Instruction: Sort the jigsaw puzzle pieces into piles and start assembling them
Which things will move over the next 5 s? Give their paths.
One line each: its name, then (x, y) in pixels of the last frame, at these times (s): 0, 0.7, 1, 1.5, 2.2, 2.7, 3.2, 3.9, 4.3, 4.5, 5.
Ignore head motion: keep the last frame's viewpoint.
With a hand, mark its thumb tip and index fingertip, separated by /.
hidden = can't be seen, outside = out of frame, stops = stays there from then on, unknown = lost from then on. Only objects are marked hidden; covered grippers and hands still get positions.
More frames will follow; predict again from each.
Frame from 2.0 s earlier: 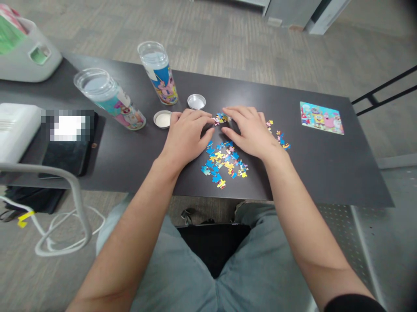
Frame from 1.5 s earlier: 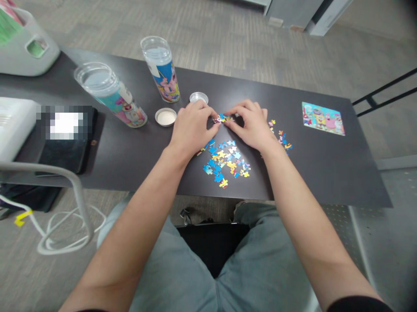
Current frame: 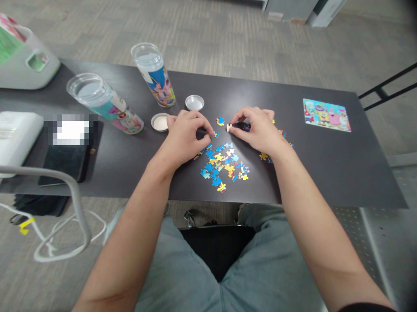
pile of pink, blue and yellow puzzle pieces: (276, 140) (276, 140) (276, 140) (276, 140) (276, 140) (276, 140) (276, 140) (285, 138) (280, 128) (281, 123) (278, 123)
left hand: (206, 135)/(210, 137) (216, 126)/(219, 122) (216, 125)/(216, 123) (202, 137)/(202, 133) (203, 132)/(211, 128) (217, 146)/(216, 122) (230, 146)/(224, 122) (286, 148)/(263, 116) (286, 133)/(273, 112) (290, 125)/(276, 106) (289, 146)/(260, 115)
right hand: (231, 129)/(230, 127) (235, 131)/(228, 131) (232, 130)/(226, 128) (228, 132)/(219, 126) (228, 137)/(218, 131) (234, 136)/(229, 122) (262, 129)/(263, 113) (305, 122)/(303, 105) (311, 126)/(309, 109) (307, 128)/(303, 112) (299, 133)/(287, 130)

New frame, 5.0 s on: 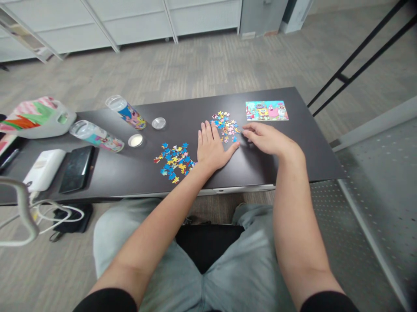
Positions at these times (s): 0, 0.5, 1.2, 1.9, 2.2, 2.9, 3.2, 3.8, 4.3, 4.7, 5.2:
pile of blue and yellow puzzle pieces: (175, 161) (175, 161) (175, 161) (175, 161) (175, 161) (171, 158) (173, 157) (186, 148) (187, 140) (179, 138) (179, 138)
left hand: (237, 144)/(211, 124) (238, 130)/(214, 113) (237, 123)/(219, 109) (177, 122)/(174, 112) (153, 134)/(154, 127) (183, 174)/(174, 143) (186, 174)/(171, 140) (195, 155)/(183, 133) (190, 139)/(183, 120) (164, 174)/(165, 143) (169, 149)/(169, 146)
right hand: (240, 131)/(236, 131) (237, 137)/(235, 132) (236, 137)/(235, 129) (224, 135)/(227, 118) (179, 196)/(178, 149) (196, 141)/(208, 126) (199, 140)/(208, 119) (187, 164)/(190, 136) (195, 158)/(193, 136) (194, 153)/(196, 131) (198, 146)/(195, 131)

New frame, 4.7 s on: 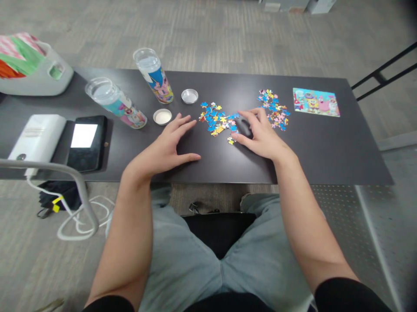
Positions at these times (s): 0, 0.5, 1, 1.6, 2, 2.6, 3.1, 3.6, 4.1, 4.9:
yellow puzzle piece: (231, 140) (231, 140) (225, 134) (224, 138) (216, 141) (209, 145) (209, 145) (209, 144) (210, 144) (213, 145)
yellow puzzle piece: hidden hidden hidden hidden hidden (211, 134) (211, 140) (213, 144) (213, 145) (220, 145)
left hand: (204, 159)/(199, 121) (203, 130)/(203, 126) (202, 130)/(203, 127) (218, 146)/(225, 145) (216, 146)/(214, 146) (208, 147)/(209, 144) (209, 150)/(209, 144) (209, 148)/(207, 145) (209, 148)/(208, 144) (212, 146)/(210, 144)
right hand: (231, 138)/(233, 112) (235, 131)/(232, 113) (229, 139)/(224, 135) (238, 134)/(234, 133) (233, 136)/(227, 131) (216, 138)/(214, 134) (218, 144)/(215, 140) (219, 148)/(218, 143) (218, 148)/(218, 143) (233, 132)/(230, 129)

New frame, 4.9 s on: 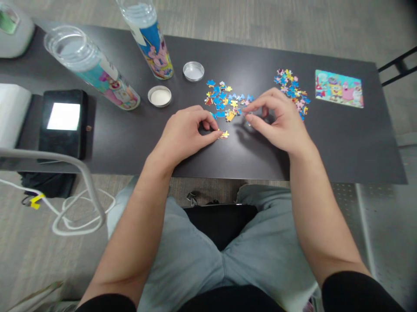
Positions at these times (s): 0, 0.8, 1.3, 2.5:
yellow puzzle piece: (221, 134) (231, 137) stops
left hand: (218, 135)/(216, 133) (229, 134)/(224, 132) (214, 119)/(215, 114) (225, 131)/(229, 128)
right hand: (244, 120)/(241, 116) (251, 118)/(248, 115) (254, 117)/(250, 115) (239, 122)/(238, 119)

